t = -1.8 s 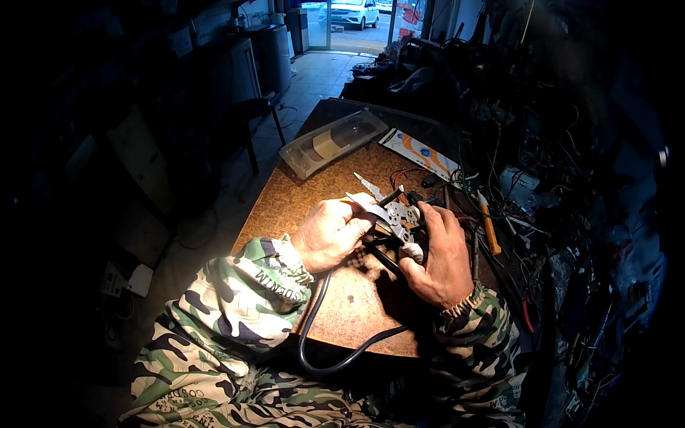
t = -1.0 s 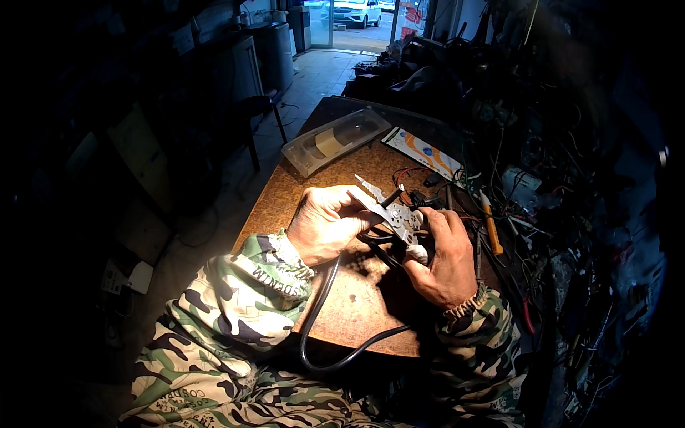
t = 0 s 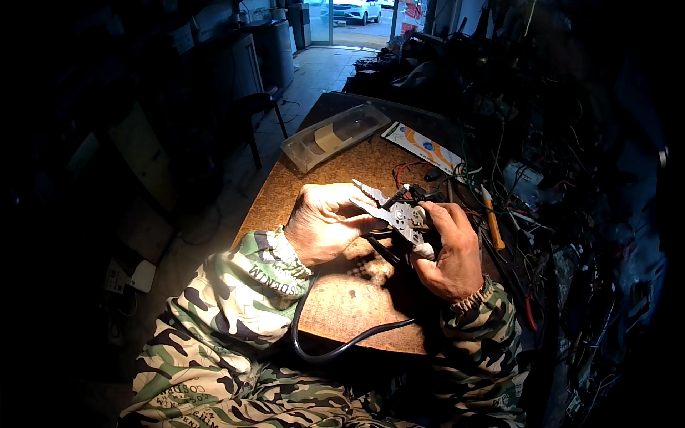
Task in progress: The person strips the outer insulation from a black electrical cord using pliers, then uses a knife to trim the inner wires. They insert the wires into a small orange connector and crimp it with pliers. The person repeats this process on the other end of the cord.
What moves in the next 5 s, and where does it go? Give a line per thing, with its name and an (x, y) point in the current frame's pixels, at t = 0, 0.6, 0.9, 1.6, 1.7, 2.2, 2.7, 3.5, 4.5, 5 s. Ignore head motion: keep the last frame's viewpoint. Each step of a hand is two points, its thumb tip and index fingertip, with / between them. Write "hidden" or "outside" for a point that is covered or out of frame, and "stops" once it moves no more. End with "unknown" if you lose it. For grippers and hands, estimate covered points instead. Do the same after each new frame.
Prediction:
silver wire-stripping pliers with grey handles: (406, 218) (399, 250) (404, 221) (398, 226) (399, 223) (404, 205) (480, 196) (483, 206) stops
black electrical cord: (326, 357) (306, 346) (319, 337) (327, 338) (326, 337) (328, 340) (341, 338) (344, 355) stops
left hand: (382, 227)/(386, 211) (366, 258)/(381, 249) (380, 228)/(394, 221) (394, 244)/(392, 234) (394, 241)/(392, 231) (399, 226)/(379, 228) (377, 213)/(387, 214) (385, 208)/(386, 215) (382, 231)/(397, 224) (388, 232)/(396, 228)
right hand: (422, 248)/(426, 203) (410, 267)/(407, 217) (424, 251)/(426, 206) (405, 261)/(413, 220) (402, 260)/(412, 219) (410, 244)/(419, 216) (482, 208)/(510, 192) (394, 248)/(398, 254) (412, 223)/(412, 229) (420, 214)/(419, 225)

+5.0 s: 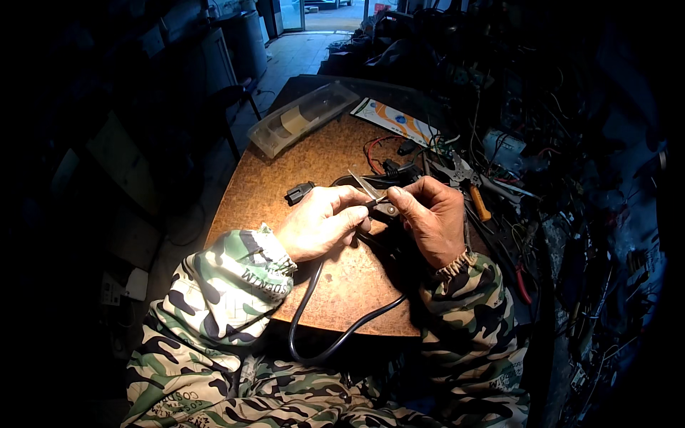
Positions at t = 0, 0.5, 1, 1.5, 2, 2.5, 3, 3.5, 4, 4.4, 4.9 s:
silver wire-stripping pliers with grey handles: (460, 175) (461, 178) (474, 181) (404, 181) (385, 192) (383, 192) (380, 192) (384, 191) stops
black electrical cord: (332, 348) (341, 330) (341, 330) (333, 327) (331, 329) (329, 330) (329, 334) stops
left hand: (362, 211)/(371, 206) (351, 180)/(355, 189) (345, 178)/(355, 182) (337, 164)/(350, 164) (358, 195)/(366, 189) (360, 197)/(367, 188) (356, 195)/(368, 189) (358, 196)/(373, 190) (356, 201)/(374, 197) (360, 197)/(372, 189) (359, 202)/(367, 198)
right hand: (394, 189)/(395, 202) (463, 176)/(488, 171) (469, 201)/(500, 173) (425, 216)/(430, 166) (401, 225)/(412, 167) (398, 227)/(412, 168) (397, 227)/(410, 167) (405, 227)/(410, 165) (406, 230)/(409, 171) (399, 231)/(408, 169) (405, 229)/(408, 175)

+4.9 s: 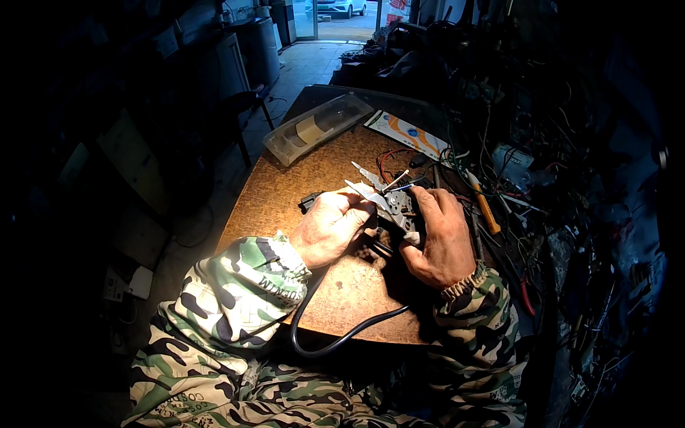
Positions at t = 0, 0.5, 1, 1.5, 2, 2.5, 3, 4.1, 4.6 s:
silver wire-stripping pliers with grey handles: (398, 207) (397, 209) (382, 237) (396, 213) (385, 261) (392, 219) (381, 251) (385, 213) (386, 210)
black electrical cord: (339, 342) (340, 344) (336, 369) (334, 343) (297, 342) (317, 332) (304, 322) (319, 312) (317, 314)
left hand: (372, 213)/(380, 209) (371, 213)/(376, 200) (355, 236)/(361, 237) (371, 219)/(378, 206) (356, 268)/(359, 272) (377, 233)/(376, 214) (358, 258)/(358, 258) (392, 237)/(386, 225) (398, 229)/(394, 218)
right hand: (415, 241)/(420, 188) (410, 241)/(416, 190) (404, 254)/(393, 202) (412, 242)/(412, 193) (402, 265)/(383, 214) (410, 245)/(408, 197) (399, 264)/(385, 214) (394, 250)/(394, 199) (394, 251)/(394, 205)

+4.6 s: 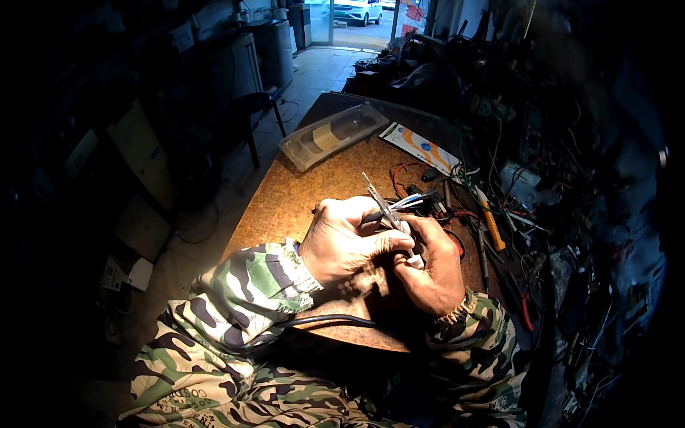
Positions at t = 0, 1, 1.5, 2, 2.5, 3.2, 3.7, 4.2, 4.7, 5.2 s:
silver wire-stripping pliers with grey handles: (395, 221) (405, 221) (404, 221) (407, 225) (405, 227) (400, 258) (407, 229) (399, 251) (402, 224) (402, 230)
left hand: (407, 240)/(403, 229) (377, 224)/(389, 207) (377, 228)/(384, 214) (378, 232)/(391, 219) (383, 236)/(390, 220) (381, 256)/(393, 258) (381, 232)/(391, 215) (378, 245)/(390, 244) (373, 232)/(389, 217) (399, 248)/(390, 239)
right hand: (400, 261)/(403, 217) (407, 258)/(429, 201) (410, 256)/(424, 206) (412, 257)/(419, 208) (412, 255)/(415, 210) (408, 264)/(408, 216) (412, 254)/(419, 210) (408, 265)/(409, 216) (409, 250)/(419, 211) (406, 255)/(414, 220)

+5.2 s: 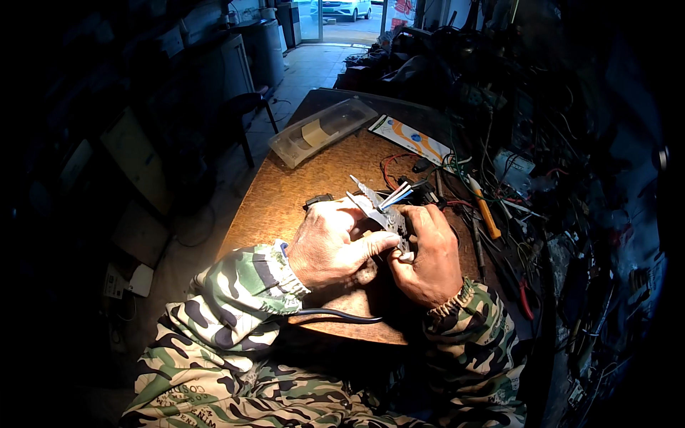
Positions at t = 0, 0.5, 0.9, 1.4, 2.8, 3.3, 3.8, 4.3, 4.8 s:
silver wire-stripping pliers with grey handles: (392, 221) (383, 217) (383, 217) (432, 184) (468, 190) (466, 202) stops
black electrical cord: (326, 311) (318, 310) (317, 309) (320, 307) (337, 304) (338, 308) (341, 309) (344, 313) (339, 305)
left hand: (389, 240)/(380, 230) (393, 236)/(391, 223) (393, 235)/(389, 224) (384, 218)/(346, 219) (372, 202)/(374, 196) (382, 221)/(388, 216) (377, 219)/(381, 211) (375, 220)/(377, 213) (315, 153)/(315, 145)
right hand: (398, 246)/(404, 211) (385, 256)/(387, 220) (383, 258)/(382, 221) (404, 219)/(411, 186) (463, 205)/(489, 178) (403, 214)/(400, 211) (427, 199)/(420, 200) (428, 192)/(426, 202) (523, 178)/(519, 171)

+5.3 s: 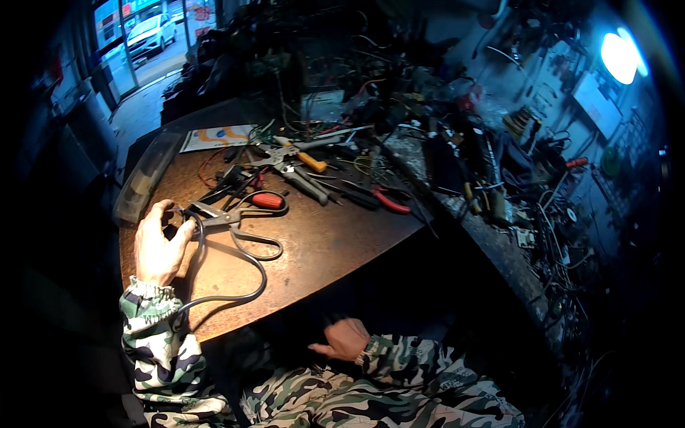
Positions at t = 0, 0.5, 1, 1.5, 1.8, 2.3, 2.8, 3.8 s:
black electrical cord: (227, 299) (218, 303) (219, 315) (207, 332) (211, 328) (209, 328) (222, 312) (223, 302)
small orange connector: hidden hidden hidden hidden (452, 142) (466, 116) (381, 117) (188, 202)
left hand: (189, 225)/(170, 202) (173, 232)/(164, 219) (157, 234)/(154, 228) (142, 239)/(142, 233) (143, 237)/(144, 232) (144, 237)/(144, 233) (169, 226)/(166, 213) (178, 206)/(181, 201)
right hand: (315, 349)/(333, 339) (400, 279)/(399, 268) (463, 133)/(460, 126) (460, 145)/(456, 137) (463, 139)/(464, 135) (472, 126)/(472, 120) (397, 127)/(401, 130) (205, 189)/(204, 214)

